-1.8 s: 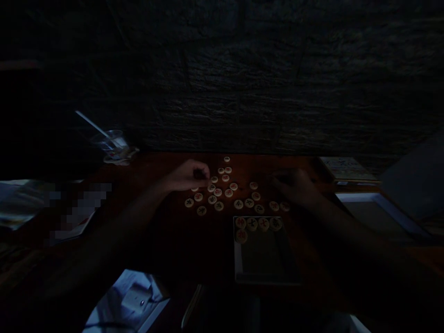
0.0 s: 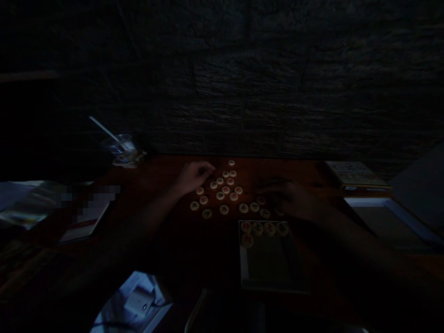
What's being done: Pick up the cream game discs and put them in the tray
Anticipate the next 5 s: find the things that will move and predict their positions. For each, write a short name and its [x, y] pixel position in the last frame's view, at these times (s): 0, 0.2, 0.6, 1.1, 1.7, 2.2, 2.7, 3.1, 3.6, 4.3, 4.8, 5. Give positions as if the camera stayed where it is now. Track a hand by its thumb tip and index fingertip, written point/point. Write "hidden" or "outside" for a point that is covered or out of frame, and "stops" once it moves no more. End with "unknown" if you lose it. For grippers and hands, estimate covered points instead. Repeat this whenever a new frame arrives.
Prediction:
cream game disc: [220, 180] [220, 180] [220, 180] [220, 180] [220, 180] [220, 180] [220, 180] [219, 182] [239, 183] [253, 193] [258, 190] [260, 189]
left hand: [212, 170]/[216, 171] [218, 176]/[221, 175] [236, 189]/[243, 185] [241, 196]/[247, 194] [241, 195]/[244, 196] [228, 174]/[232, 174] [207, 164]/[208, 165] [223, 182]/[224, 183] [242, 182]/[242, 176] [256, 198]/[258, 189] [248, 194]/[250, 189] [259, 196]/[260, 188]
right hand: [271, 195]/[254, 194] [269, 193]/[256, 193] [272, 186]/[262, 183] [270, 188]/[261, 185] [272, 187]/[264, 183] [272, 187]/[264, 185] [263, 198]/[262, 199] [265, 191]/[263, 194] [256, 190]/[252, 190] [250, 193]/[255, 196] [250, 192]/[249, 194] [249, 191]/[253, 192]

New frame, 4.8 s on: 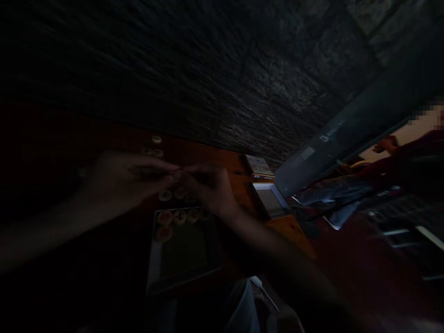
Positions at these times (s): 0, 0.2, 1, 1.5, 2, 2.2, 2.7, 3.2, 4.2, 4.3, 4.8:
cream game disc: [185, 171] [187, 170] [193, 165] [185, 166] [191, 166] [188, 162] [190, 168] [188, 162] [189, 163] [192, 163] [186, 169]
left hand: [171, 177]/[176, 170] [185, 179]/[187, 169] [196, 170]/[194, 162] [187, 164]/[187, 161] [195, 177]/[194, 162] [189, 164]/[189, 155] [195, 177]/[191, 169] [188, 162]/[188, 154] [192, 165]/[195, 172] [192, 168]/[195, 171] [196, 173]/[197, 171]
right hand: [175, 174]/[173, 176] [173, 172]/[179, 174] [191, 163]/[189, 166] [191, 165]/[182, 167] [186, 167]/[184, 166] [186, 169]/[181, 158] [183, 167]/[185, 171] [187, 170]/[183, 160] [191, 174]/[185, 154] [191, 174]/[185, 154] [187, 180]/[178, 164]

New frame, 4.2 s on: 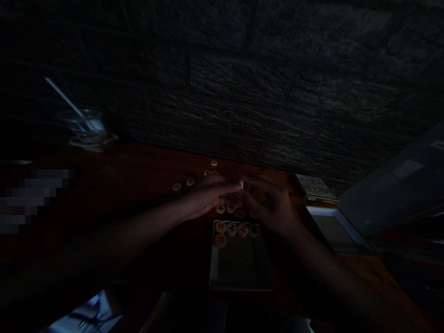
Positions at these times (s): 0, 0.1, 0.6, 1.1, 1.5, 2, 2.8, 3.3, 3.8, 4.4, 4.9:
left hand: [244, 185]/[245, 192] [243, 188]/[245, 191] [246, 193]/[247, 191] [245, 187]/[247, 189] [244, 191]/[246, 192] [244, 191]/[245, 192] [244, 188]/[243, 183] [244, 196]/[245, 183] [242, 197]/[246, 187] [242, 188]/[244, 185] [244, 201]/[246, 190]
right hand: [242, 193]/[238, 177] [242, 193]/[237, 176] [239, 198]/[233, 185] [240, 196]/[234, 181] [239, 198]/[233, 183] [238, 199]/[234, 185] [239, 187]/[239, 188] [237, 189]/[238, 189] [241, 188]/[239, 188] [236, 193]/[239, 190] [235, 191]/[240, 195]

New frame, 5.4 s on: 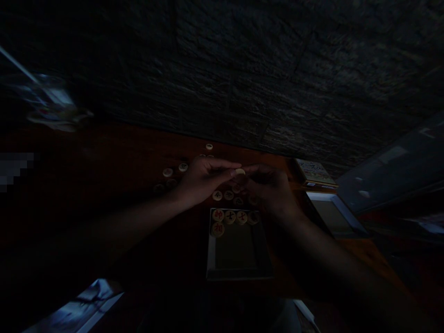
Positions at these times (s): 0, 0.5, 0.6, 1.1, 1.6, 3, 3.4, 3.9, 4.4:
cream game disc: [240, 172] [238, 171] [238, 170] [240, 167] [238, 170] [253, 167] [249, 171] hidden hidden
left hand: [240, 172]/[242, 166] [239, 169]/[240, 165] [238, 167]/[239, 163] [238, 163]/[240, 167] [237, 169]/[239, 165] [228, 154]/[229, 163] [224, 154]/[229, 164] [222, 153]/[227, 163] [235, 169]/[237, 180]
right hand: [236, 178]/[237, 173] [243, 168]/[236, 174] [244, 168]/[236, 172] [240, 176]/[240, 166] [239, 179]/[238, 166] [258, 168]/[252, 169] [250, 177]/[246, 170] [250, 207]/[241, 197] [255, 247]/[225, 235]

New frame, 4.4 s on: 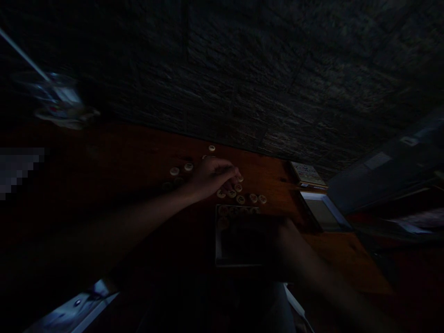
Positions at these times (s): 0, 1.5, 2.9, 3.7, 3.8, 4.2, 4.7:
left hand: [239, 169]/[240, 179] [193, 126]/[199, 133] [198, 182]/[200, 173] [230, 173]/[231, 172] [231, 184]/[232, 182] [214, 153]/[212, 155] [196, 142]/[195, 144]
right hand: [255, 239]/[229, 228] [256, 156]/[250, 155] [247, 170]/[242, 172] stops

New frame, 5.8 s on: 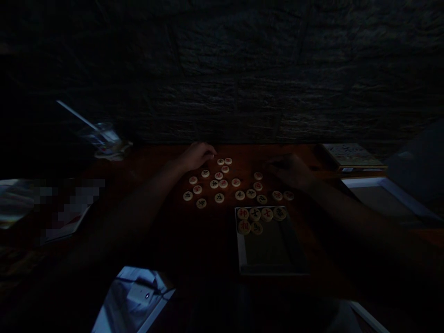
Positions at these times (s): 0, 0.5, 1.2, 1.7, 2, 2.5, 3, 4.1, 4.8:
cream game disc: [212, 154] [238, 150] [254, 168] [253, 166] [252, 165] [252, 167] [254, 168] [253, 167] [251, 163]
left hand: [213, 157]/[217, 156] [241, 149]/[238, 145] [259, 177]/[255, 165] [257, 177]/[257, 162] [256, 174]/[253, 159] [255, 172]/[254, 163] [258, 177]/[256, 163] [258, 176]/[255, 162] [253, 169]/[252, 157]
right hand: [265, 165]/[261, 167] [267, 159]/[260, 161] [249, 167]/[250, 172] [249, 169]/[250, 166] [250, 168]/[248, 163] [249, 169]/[248, 168] [250, 169]/[252, 169] [250, 166]/[250, 167] [252, 164]/[247, 162]

